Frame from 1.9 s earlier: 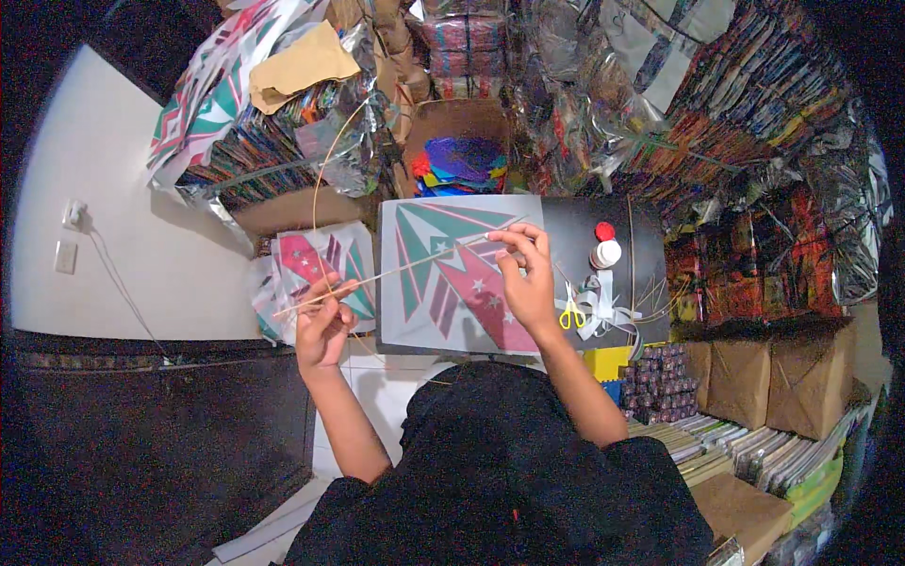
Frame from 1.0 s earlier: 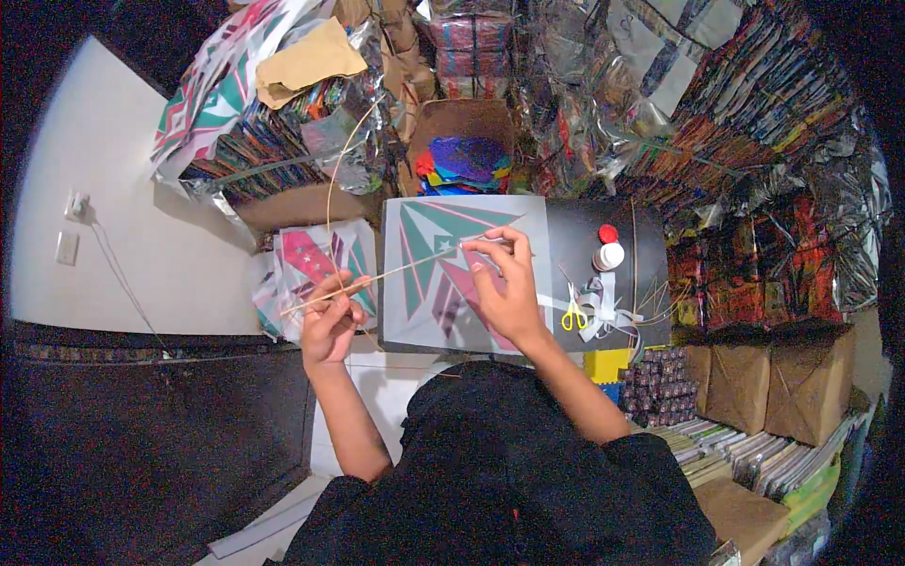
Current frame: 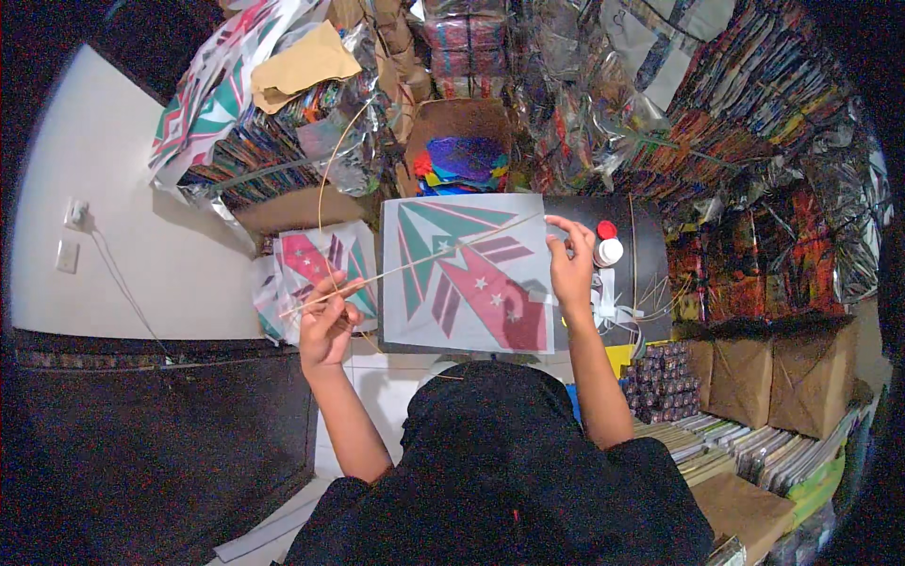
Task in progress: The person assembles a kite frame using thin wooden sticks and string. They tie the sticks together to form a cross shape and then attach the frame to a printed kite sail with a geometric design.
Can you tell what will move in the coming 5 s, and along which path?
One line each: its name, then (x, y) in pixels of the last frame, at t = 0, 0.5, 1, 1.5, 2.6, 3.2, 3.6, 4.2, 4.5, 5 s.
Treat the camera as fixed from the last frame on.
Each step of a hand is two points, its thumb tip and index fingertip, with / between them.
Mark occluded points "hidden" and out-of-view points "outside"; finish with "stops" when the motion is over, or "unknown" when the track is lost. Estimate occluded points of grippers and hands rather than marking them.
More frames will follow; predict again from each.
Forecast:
right hand: (549, 241)/(550, 220) (557, 230)/(557, 214) (551, 231)/(550, 215) (542, 234)/(539, 217) (517, 250)/(511, 233) (501, 265)/(495, 244) (487, 274)/(481, 252) (527, 270)/(526, 244) (529, 264)/(530, 239) (523, 264)/(521, 237)

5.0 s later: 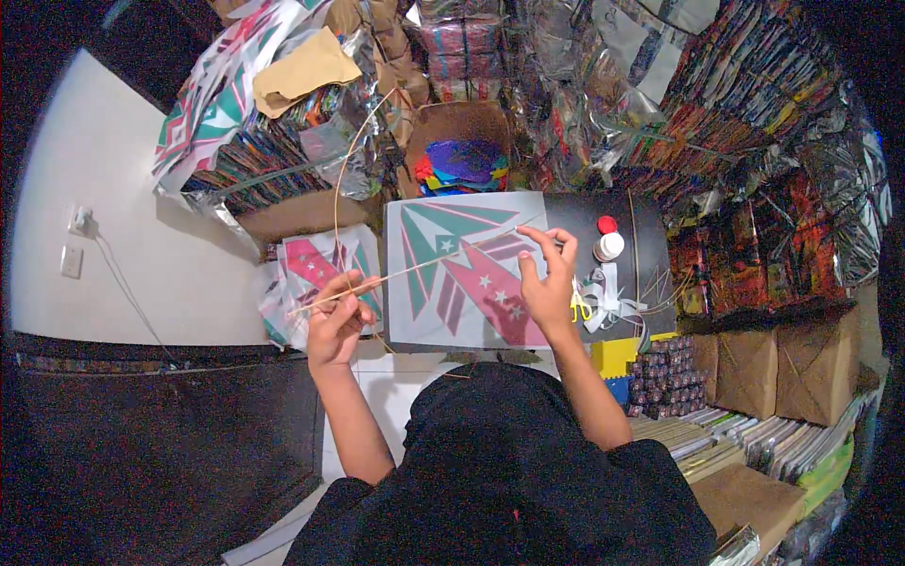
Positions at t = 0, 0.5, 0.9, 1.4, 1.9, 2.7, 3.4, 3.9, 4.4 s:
right hand: (526, 258)/(523, 232) (501, 273)/(494, 245) (476, 293)/(466, 263) (545, 250)/(546, 228) (537, 246)/(534, 227) (515, 255)/(510, 232) (508, 262)/(503, 239) (511, 262)/(507, 238) (515, 269)/(510, 243)

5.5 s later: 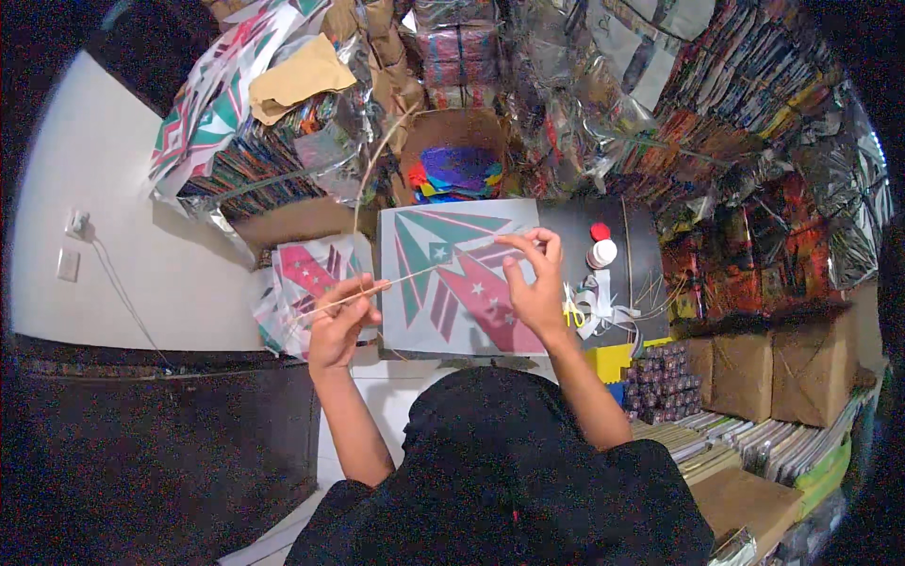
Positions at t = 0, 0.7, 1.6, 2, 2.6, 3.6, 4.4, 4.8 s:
crossed bamboo stick kite frame: (361, 294) (405, 308) (406, 309) (407, 312) (405, 318) stops
left hand: (360, 304)/(363, 277) (404, 316)/(414, 293) (407, 318)/(417, 295) (407, 321)/(417, 299) (403, 327)/(414, 304) stops
right hand: (510, 263)/(503, 239) (524, 203)/(529, 163) (508, 220)/(505, 178) (494, 238)/(487, 196) (498, 245)/(493, 199) (490, 258)/(477, 214) (504, 236)/(500, 190) (513, 227)/(511, 181)

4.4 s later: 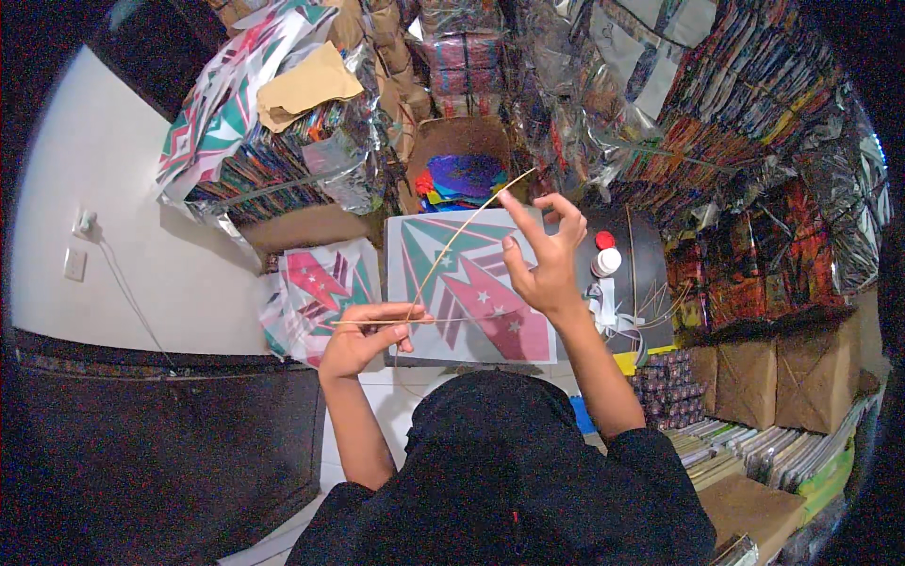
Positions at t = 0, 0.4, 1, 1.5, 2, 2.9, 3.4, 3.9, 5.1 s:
crossed bamboo stick kite frame: (407, 321) (405, 325) (401, 312) (338, 241) (348, 235) (331, 244) (327, 243) (342, 244) (424, 245)
left hand: (407, 331)/(417, 307) (404, 334)/(416, 311) (401, 319)/(409, 295) (341, 250)/(334, 228) (349, 243)/(343, 221) (334, 249)/(328, 232) (329, 247)/(323, 231) (348, 249)/(337, 233) (431, 249)/(414, 232)
right hand: (509, 245)/(505, 199) (518, 236)/(516, 191) (508, 254)/(507, 208) (493, 308)/(476, 277) (484, 316)/(483, 284) (510, 292)/(509, 271) (513, 286)/(519, 265) (493, 300)/(496, 272) (599, 275)/(611, 264)

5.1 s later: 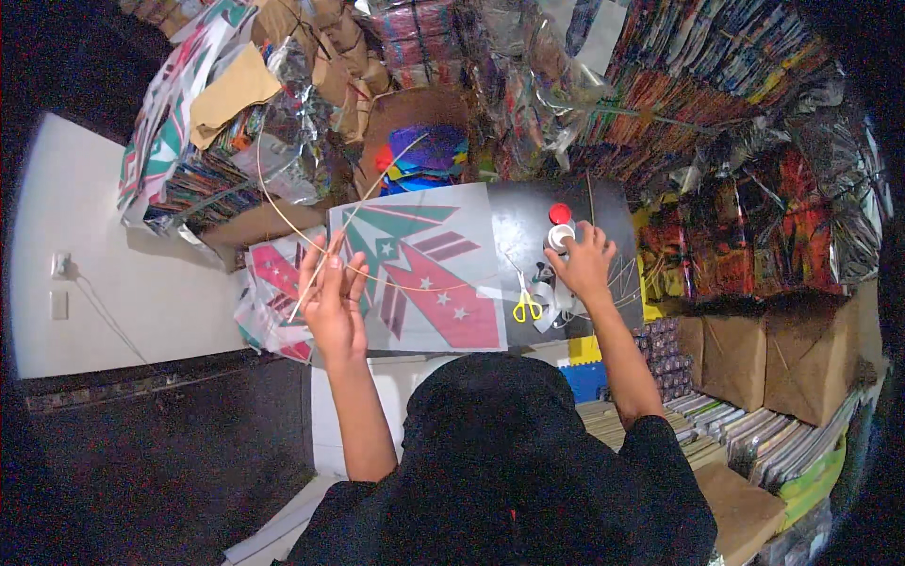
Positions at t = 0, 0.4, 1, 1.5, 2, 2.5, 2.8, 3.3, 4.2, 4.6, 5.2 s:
crossed bamboo stick kite frame: (328, 253) (320, 261) (290, 265) (267, 267) (256, 271) (254, 275) (250, 278) (247, 278) (333, 261) (352, 272) (345, 283)
right hand: (552, 254)/(567, 240) (563, 244)/(552, 233) (517, 255)/(500, 240) (478, 266)/(463, 248) (436, 283)/(423, 260) (392, 310)/(384, 278) (420, 293)/(415, 260) (442, 283)/(441, 247) (429, 305)/(420, 273) (458, 245)/(466, 205) (512, 195)/(527, 163)

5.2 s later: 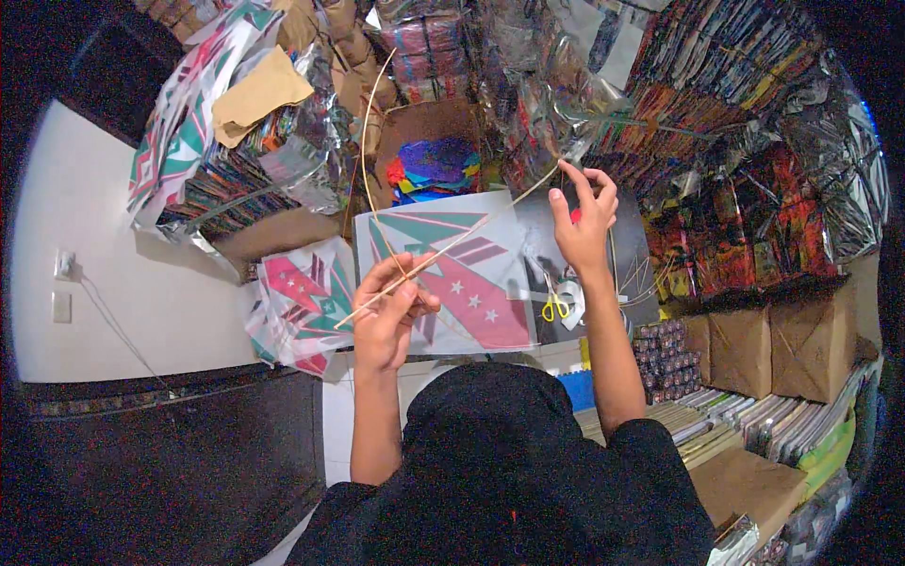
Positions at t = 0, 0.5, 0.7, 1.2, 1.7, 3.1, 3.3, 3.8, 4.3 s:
crossed bamboo stick kite frame: (406, 276) (365, 282) (333, 291) (346, 287) (368, 281) (359, 277) stops
left hand: (407, 287)/(406, 256) (374, 287)/(370, 258) (347, 287)/(340, 264) (350, 292)/(339, 272) (375, 285)/(360, 268) (368, 281)/(353, 264) (367, 280)/(352, 264) (366, 282)/(351, 266) (363, 286)/(349, 270)
right hand: (553, 196)/(565, 167) (592, 202)/(600, 180) (603, 221)/(609, 206) (600, 243)/(605, 222) (586, 240)/(596, 206) (581, 238)/(591, 199) stops

